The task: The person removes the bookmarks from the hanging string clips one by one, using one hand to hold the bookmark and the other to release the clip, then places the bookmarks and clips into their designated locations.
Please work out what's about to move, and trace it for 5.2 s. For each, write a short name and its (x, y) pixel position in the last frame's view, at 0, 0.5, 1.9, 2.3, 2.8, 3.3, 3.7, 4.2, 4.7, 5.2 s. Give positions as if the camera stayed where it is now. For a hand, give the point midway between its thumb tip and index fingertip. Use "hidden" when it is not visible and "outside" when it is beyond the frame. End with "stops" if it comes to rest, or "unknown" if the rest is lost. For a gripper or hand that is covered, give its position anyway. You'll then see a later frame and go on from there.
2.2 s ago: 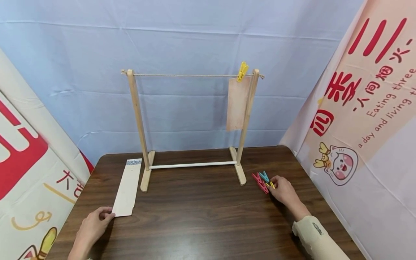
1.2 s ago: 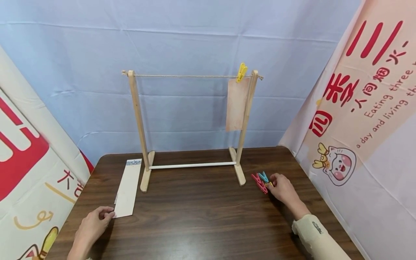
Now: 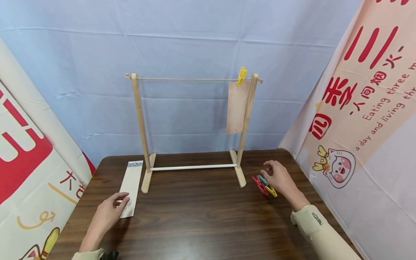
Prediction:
left hand: (134, 195) (144, 188) (175, 164) (186, 160) (196, 155) (205, 148) (212, 144) (218, 139) (225, 135) (230, 134)
right hand: (268, 168) (264, 158) (260, 129) (261, 117) (259, 103) (257, 90) (256, 85) (255, 79) (253, 74) (249, 75)

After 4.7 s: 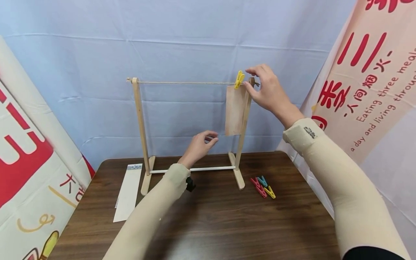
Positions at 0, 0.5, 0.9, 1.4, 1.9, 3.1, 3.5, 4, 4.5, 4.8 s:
pale pink bookmark: (235, 110) (235, 110) (235, 110) (236, 111) (237, 113) (232, 113) (229, 115) (226, 119) (218, 123) (216, 125)
left hand: (223, 137) (228, 136) (231, 136) (232, 138) (235, 140) (230, 139) (227, 141) (223, 145) (216, 149) (214, 151)
right hand: (250, 78) (246, 78) (245, 76) (245, 75) (245, 76) (246, 74) (245, 74) (246, 76) (246, 82) (246, 86)

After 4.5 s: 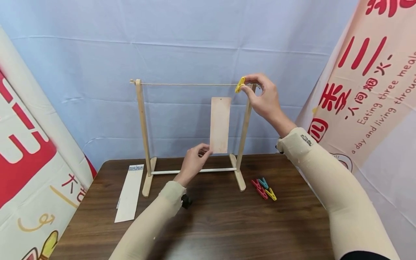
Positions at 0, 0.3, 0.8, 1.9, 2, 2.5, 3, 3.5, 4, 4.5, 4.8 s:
pale pink bookmark: (220, 125) (218, 127) (214, 130) (195, 139) (194, 140) (189, 143) (184, 145) (179, 149) (171, 155) (164, 161) (160, 164)
yellow clothespin: (240, 85) (240, 89) (242, 93) (242, 112) (242, 113) (242, 121) (243, 128) (245, 132) (248, 139) (249, 146) (249, 151)
left hand: (217, 150) (215, 152) (211, 156) (195, 164) (194, 164) (189, 168) (184, 170) (178, 174) (171, 180) (163, 186) (157, 189)
right hand: (247, 84) (247, 89) (249, 93) (247, 110) (247, 112) (248, 121) (247, 128) (249, 134) (252, 140) (253, 146) (254, 151)

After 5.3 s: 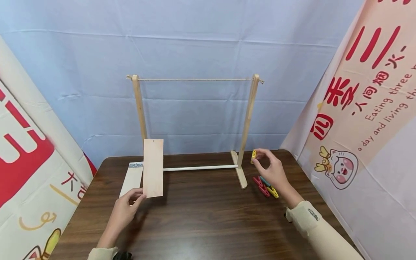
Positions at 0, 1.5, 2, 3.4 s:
pale pink bookmark: (153, 168) (127, 186) (120, 191) (127, 198)
yellow clothespin: (254, 156) (265, 179) (268, 186) (270, 194)
left hand: (151, 193) (122, 209) (114, 214) (119, 217)
right hand: (258, 156) (270, 179) (272, 186) (274, 197)

